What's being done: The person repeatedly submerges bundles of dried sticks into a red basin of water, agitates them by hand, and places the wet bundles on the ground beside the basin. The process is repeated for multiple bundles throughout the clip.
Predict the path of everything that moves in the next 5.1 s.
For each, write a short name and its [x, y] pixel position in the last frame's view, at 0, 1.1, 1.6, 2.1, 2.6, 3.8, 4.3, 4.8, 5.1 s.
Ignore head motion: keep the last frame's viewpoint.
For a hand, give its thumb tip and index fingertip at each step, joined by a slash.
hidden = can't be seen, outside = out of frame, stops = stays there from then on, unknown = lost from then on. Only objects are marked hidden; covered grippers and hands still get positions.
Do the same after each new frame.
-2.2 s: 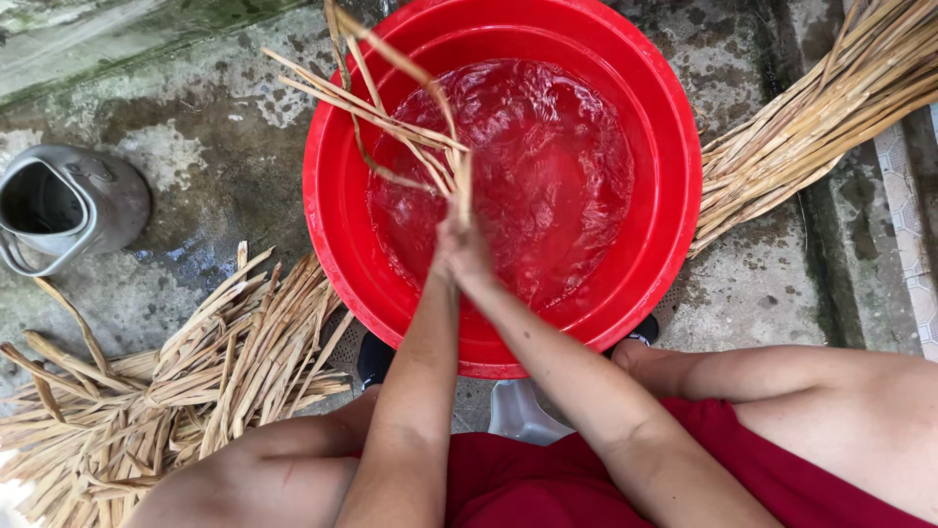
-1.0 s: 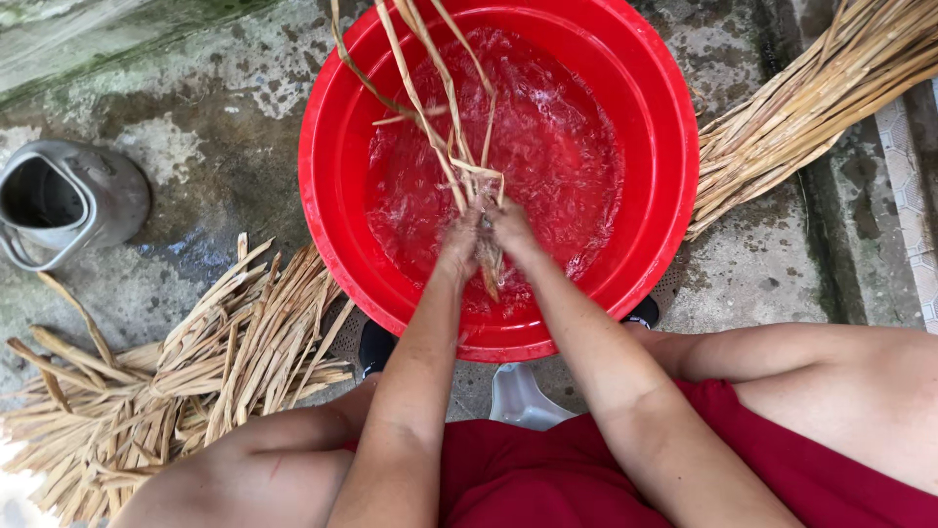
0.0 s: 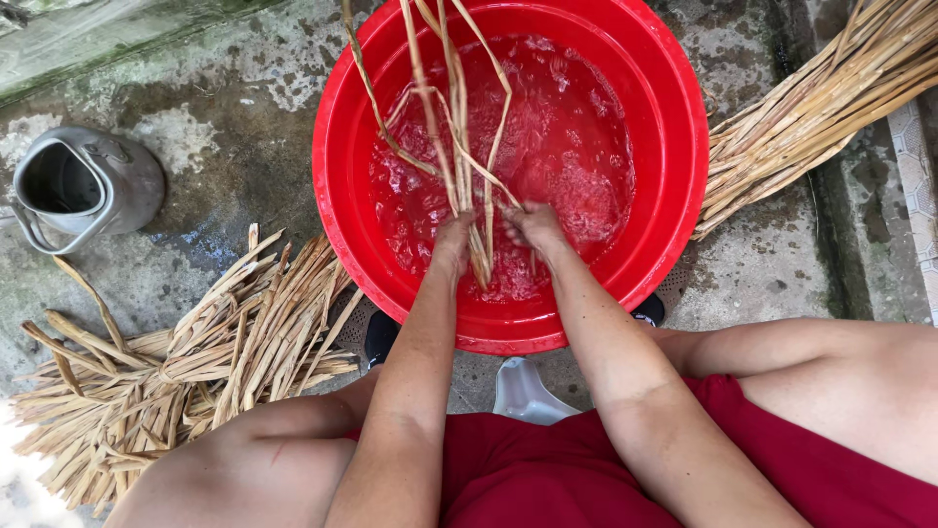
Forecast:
bunch of dried tan stalks: [459, 151] [470, 138] [497, 162] [550, 164] [533, 137] [485, 159] [825, 50] [809, 91] [805, 101]
left hand: [482, 203]/[476, 207] [536, 244]/[535, 252] [461, 218]/[453, 234] [470, 229]/[474, 219] [472, 212]/[475, 224] [426, 147]/[435, 151] [398, 133]/[412, 138] [418, 151]/[423, 149] [405, 165]/[408, 162]
right hand: [495, 210]/[494, 214] [486, 207]/[486, 214] [520, 151]/[499, 165] [620, 117]/[596, 118] [470, 199]/[466, 208] [481, 255]/[497, 257] outside outside [804, 147]/[793, 146]

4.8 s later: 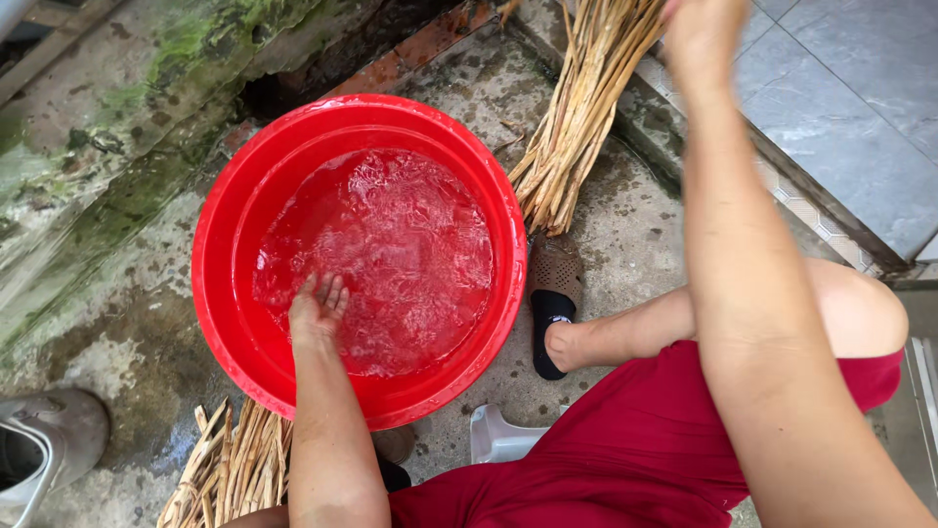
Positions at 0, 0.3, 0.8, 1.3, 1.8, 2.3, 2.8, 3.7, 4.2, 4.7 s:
bunch of dried tan stalks: [538, 101] [566, 100] [589, 98] [611, 97] hidden hidden hidden hidden hidden hidden
bunch of dried tan stalks: hidden hidden hidden hidden hidden [227, 508] [194, 440] [319, 276] [339, 281] [321, 286]
left hand: [309, 276]/[316, 271] [305, 292]/[309, 287] [292, 298]/[297, 292] [294, 291]/[299, 283] [125, 333]/[120, 324] [272, 440]/[210, 460] [215, 441]/[198, 433] [379, 322]/[360, 337] [401, 331]/[385, 347] [374, 293]/[378, 300]
right hand: outside/[676, 4] [587, 130]/[582, 132] outside [558, 157]/[569, 160] [551, 126]/[588, 106] [417, 215]/[400, 205] [404, 288]/[394, 284] [450, 217]/[452, 194] [415, 264]/[417, 260] [409, 284]/[408, 280]

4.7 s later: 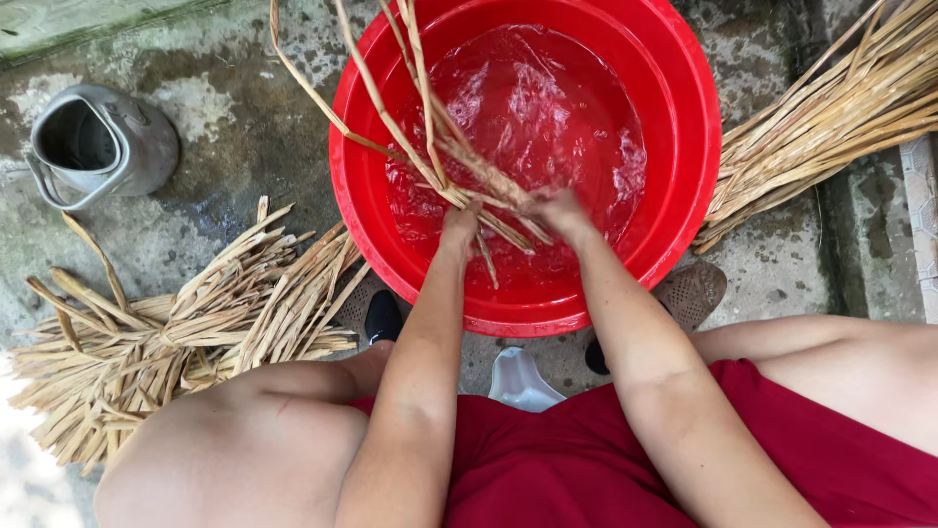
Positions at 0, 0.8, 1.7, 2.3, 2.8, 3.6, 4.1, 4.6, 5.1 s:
bunch of dried tan stalks: [437, 154] [476, 117] [479, 128] [556, 163] [530, 162] [524, 173] [494, 174] [494, 196] [524, 218]
left hand: [483, 192]/[476, 199] [479, 164]/[507, 174] [496, 183]/[490, 190] [564, 242]/[550, 224] [511, 158]/[537, 163] [517, 204]/[509, 208] [470, 142]/[501, 149] [484, 151]/[513, 158] [538, 200]/[532, 193]
right hand: [521, 204]/[519, 198] [481, 180]/[470, 183] [491, 215]/[486, 206] [543, 172]/[550, 175] [523, 144]/[511, 150] [553, 140]/[578, 147] [482, 162]/[484, 127] [489, 164]/[480, 146] [580, 132]/[574, 142]

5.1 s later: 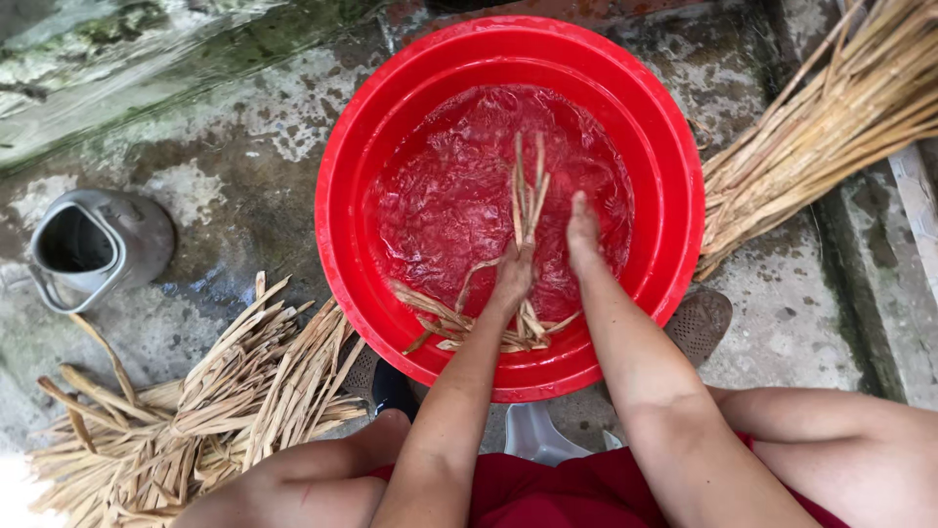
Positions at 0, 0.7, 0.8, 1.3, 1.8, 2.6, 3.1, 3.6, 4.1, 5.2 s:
bunch of dried tan stalks: [519, 264] [464, 254] [498, 256] [533, 281] [476, 237] [530, 245] [449, 210] [430, 204] [477, 205] [476, 205]
left hand: [530, 246]/[524, 237] [453, 209]/[476, 192] [485, 202]/[504, 211] [543, 236]/[521, 222] [496, 229]/[463, 202] [531, 194]/[543, 204] [478, 241]/[488, 229] [437, 206]/[484, 195] [512, 302]/[499, 272] [493, 254]/[484, 242]
right hand: [563, 178]/[559, 184] [462, 214]/[461, 169] [478, 186]/[481, 178] [516, 206]/[511, 205] [456, 227]/[468, 200] [533, 167]/[526, 174] [448, 247]/[472, 211] [458, 235]/[457, 210] [555, 203]/[543, 213] [530, 198]/[506, 220]

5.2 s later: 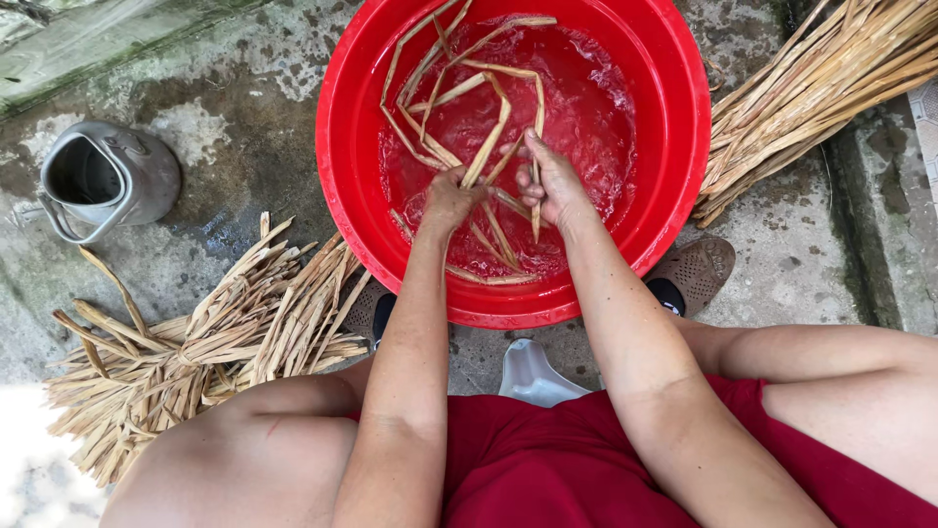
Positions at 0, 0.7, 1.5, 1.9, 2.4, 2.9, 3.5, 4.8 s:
bunch of dried tan stalks: [476, 139] [466, 159] [499, 126] [539, 57] [463, 123] [475, 159] [498, 132] outside
left hand: [493, 192]/[484, 181] [477, 188]/[485, 204] [466, 226]/[468, 229] [431, 133]/[442, 138] [471, 165]/[469, 167] [479, 220]/[476, 233] [496, 202]/[499, 211] [411, 142]/[419, 139]
right hand: [531, 129]/[506, 152] [483, 221]/[488, 223] [521, 201]/[519, 198] [555, 110]/[551, 102] [472, 194]/[476, 185] [486, 247]/[482, 247] [495, 233]/[493, 228] outside

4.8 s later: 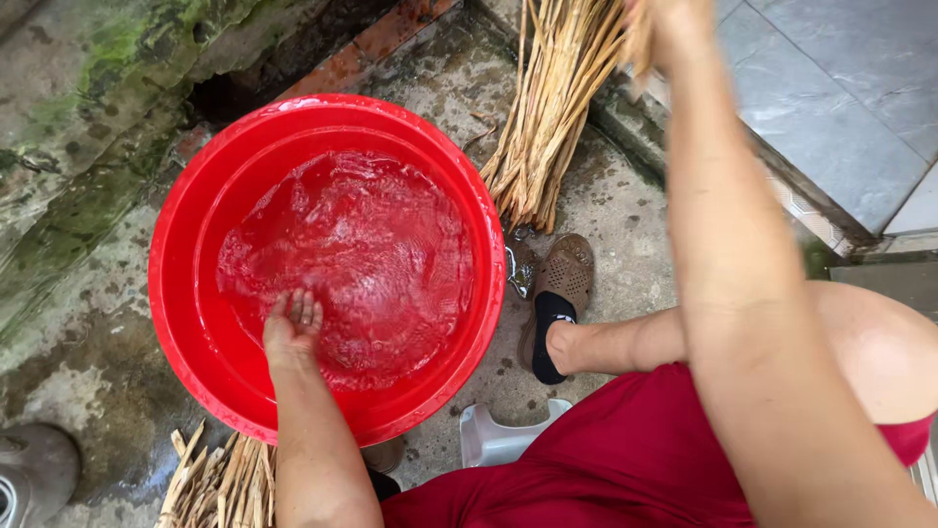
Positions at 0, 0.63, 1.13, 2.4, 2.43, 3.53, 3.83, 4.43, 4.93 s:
bunch of dried tan stalks: [638, 37] [560, 110] hidden hidden hidden hidden hidden hidden hidden
bunch of dried tan stalks: hidden hidden hidden [70, 418] [58, 402] [283, 265] [267, 273] [330, 238] [330, 253]
left hand: [279, 294]/[287, 287] [269, 301]/[273, 293] [116, 420]/[92, 428] [89, 407]/[62, 399] [80, 397]/[55, 388] [351, 294]/[372, 292] [340, 294]/[364, 268] [362, 267]/[384, 260] [357, 280]/[386, 283]
right hand: [620, 12]/[631, 12] [531, 162]/[578, 144] [455, 119]/[450, 100] [382, 282]/[371, 280] [382, 276]/[372, 275] [364, 294]/[370, 281] [332, 309]/[330, 284] [395, 258]/[392, 256] [379, 283]/[378, 285]

